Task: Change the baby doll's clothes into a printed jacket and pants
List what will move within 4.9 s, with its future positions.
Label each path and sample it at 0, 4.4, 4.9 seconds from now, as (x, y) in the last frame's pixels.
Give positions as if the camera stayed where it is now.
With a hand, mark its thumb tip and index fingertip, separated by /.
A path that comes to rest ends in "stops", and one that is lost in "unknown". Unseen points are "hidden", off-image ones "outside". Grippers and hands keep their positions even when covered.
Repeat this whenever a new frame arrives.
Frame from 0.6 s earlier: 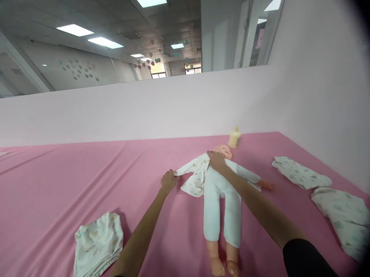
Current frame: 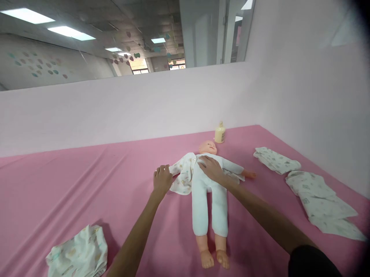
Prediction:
white printed baby jacket: (188, 171) (209, 167) (208, 170)
right hand: (201, 162)/(197, 160) (225, 158)/(223, 157) (228, 165)/(231, 162)

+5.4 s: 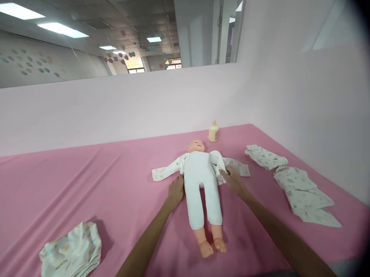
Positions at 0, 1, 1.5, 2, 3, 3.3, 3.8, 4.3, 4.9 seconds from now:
left hand: (183, 184)/(185, 181) (186, 160)/(184, 163) (188, 148)/(188, 151) (190, 155)/(192, 157) (180, 158)/(181, 159) (182, 155)/(185, 155) (184, 152)/(187, 152) (187, 151)/(189, 152) (189, 152)/(188, 157)
right hand: (221, 169)/(229, 175) (211, 160)/(218, 164) (203, 151)/(206, 154) (205, 157)/(206, 158) (205, 152)/(210, 154) stops

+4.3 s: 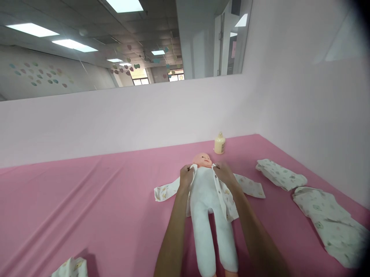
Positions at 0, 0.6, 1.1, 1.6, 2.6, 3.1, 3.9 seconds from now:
right hand: (216, 169)/(219, 171) (216, 169)/(218, 170) (215, 170)/(218, 170) (215, 170)/(218, 170) (209, 168)/(214, 173) (205, 170)/(209, 174) (208, 170)/(209, 175)

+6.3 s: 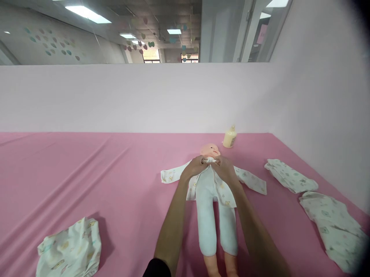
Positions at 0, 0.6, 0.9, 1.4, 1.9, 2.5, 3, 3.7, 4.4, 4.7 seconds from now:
left hand: (209, 163)/(208, 164) (201, 162)/(201, 166) (207, 164)/(207, 167) (210, 163)/(212, 167) (209, 164)/(210, 167) (211, 164)/(210, 165) (213, 160)/(212, 165) (211, 160)/(210, 166) (200, 180)/(201, 179) (196, 173)/(197, 169)
right hand: (213, 163)/(213, 160) (223, 169)/(224, 172) (221, 166)/(225, 169) (218, 164)/(224, 167) unknown

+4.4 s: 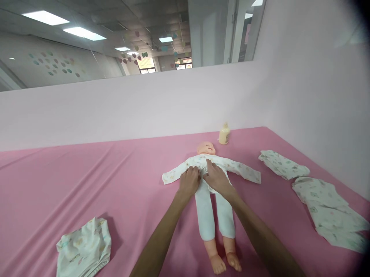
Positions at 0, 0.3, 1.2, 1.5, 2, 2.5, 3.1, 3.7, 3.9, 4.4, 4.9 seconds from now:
left hand: (196, 175)/(197, 175) (192, 170)/(193, 166) (191, 167)/(192, 169) (193, 167)/(195, 165) (196, 166)/(200, 167) (204, 170)/(206, 174) (209, 173)/(211, 177) (207, 170)/(209, 176) (207, 169)/(208, 176) (208, 169)/(211, 173) (207, 171)/(212, 171)
right hand: (208, 175)/(206, 162) (209, 174)/(206, 163) (210, 174)/(209, 172) (213, 173)/(211, 173) (211, 176)/(207, 176) (218, 169)/(216, 171) (215, 172)/(216, 176) (212, 169)/(209, 168) (210, 169)/(208, 172) (209, 169)/(206, 168) (208, 168)/(207, 168)

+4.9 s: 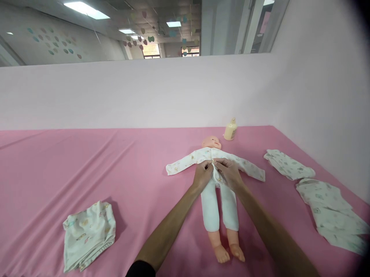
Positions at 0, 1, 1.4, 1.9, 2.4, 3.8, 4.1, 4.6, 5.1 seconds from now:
left hand: (214, 165)/(218, 165) (211, 163)/(212, 169) (211, 163)/(211, 169) (211, 162)/(210, 169) (212, 163)/(207, 170) (213, 169)/(211, 172) (209, 183)/(209, 178) (212, 180)/(216, 176) (195, 192)/(200, 177)
right hand: (214, 162)/(213, 162) (216, 167)/(212, 168) (214, 166)/(212, 168) (216, 170)/(213, 169) (216, 171)/(212, 168) (217, 171)/(216, 168) (214, 185)/(216, 170) (229, 183)/(222, 175) (240, 192)/(235, 184)

